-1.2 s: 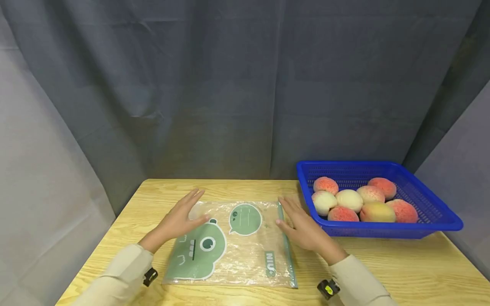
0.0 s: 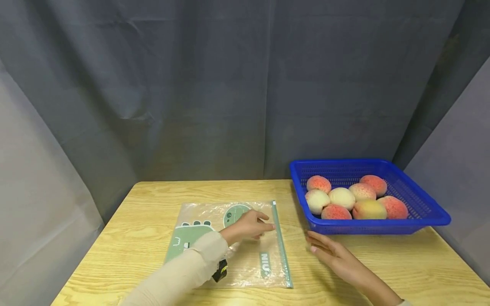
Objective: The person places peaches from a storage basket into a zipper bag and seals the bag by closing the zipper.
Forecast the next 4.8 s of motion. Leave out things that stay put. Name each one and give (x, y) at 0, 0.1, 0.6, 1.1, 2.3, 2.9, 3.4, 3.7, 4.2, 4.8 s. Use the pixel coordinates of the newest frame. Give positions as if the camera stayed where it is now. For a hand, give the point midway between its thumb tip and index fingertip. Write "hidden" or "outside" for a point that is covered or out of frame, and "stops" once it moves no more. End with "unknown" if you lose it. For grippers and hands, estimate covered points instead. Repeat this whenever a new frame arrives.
left hand: (278, 220) (281, 221) (287, 228) (282, 228) (271, 224) (273, 224) (274, 224) (272, 223) (258, 220) (242, 216)
right hand: (314, 235) (314, 236) (313, 237) (313, 238) (312, 238) (292, 231) (278, 234) (280, 236) (284, 237) (293, 236)

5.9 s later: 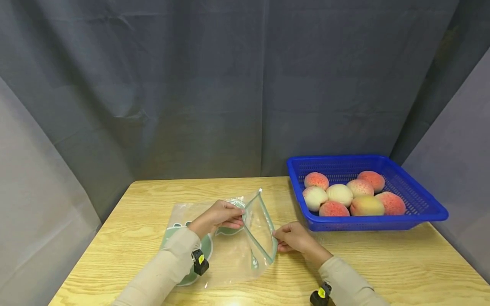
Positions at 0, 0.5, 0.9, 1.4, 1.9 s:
right hand: (279, 234) (278, 233) (278, 233) (283, 233) (297, 190)

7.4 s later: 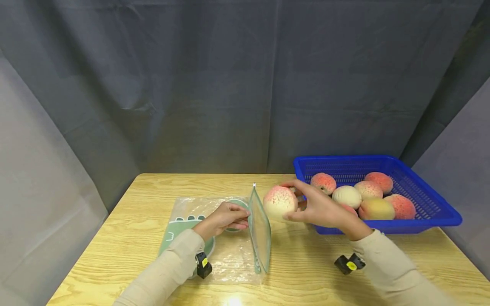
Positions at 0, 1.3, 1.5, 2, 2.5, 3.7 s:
clear zipper bag with green cartoon print: (220, 239) (228, 237) (230, 239) (231, 235) (232, 231) hidden
pale cream peach with pink blush: (280, 203) (274, 233) (276, 232) (271, 232) stops
right hand: (288, 199) (281, 223) stops

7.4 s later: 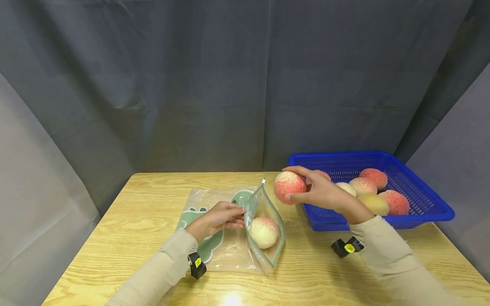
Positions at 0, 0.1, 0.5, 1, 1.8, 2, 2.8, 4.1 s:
pale cream peach with pink blush: (263, 232) (263, 232) (263, 232) (263, 232) (263, 232) (263, 232) (263, 232) (228, 237)
red speckled peach: (289, 187) (281, 193) (265, 203) (267, 203) (263, 201) (259, 204) (259, 210) (244, 211)
left hand: (254, 211) (254, 211) (254, 210) (257, 209) (257, 200) (256, 200) (257, 204) (231, 187)
right hand: (289, 184) (283, 189) (269, 195) (271, 193) (275, 192) (275, 196) (285, 220) (272, 208)

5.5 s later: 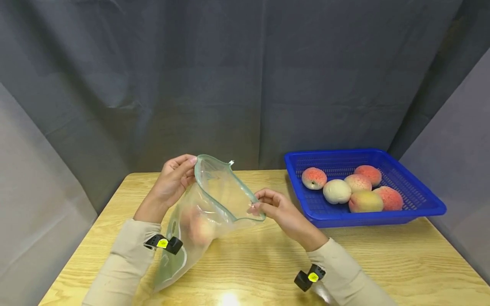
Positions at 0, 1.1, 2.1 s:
clear zipper bag with green cartoon print: (207, 217) (228, 235) (228, 234)
left hand: (207, 162) (251, 201) (251, 201)
right hand: (260, 203) (284, 220) (290, 196)

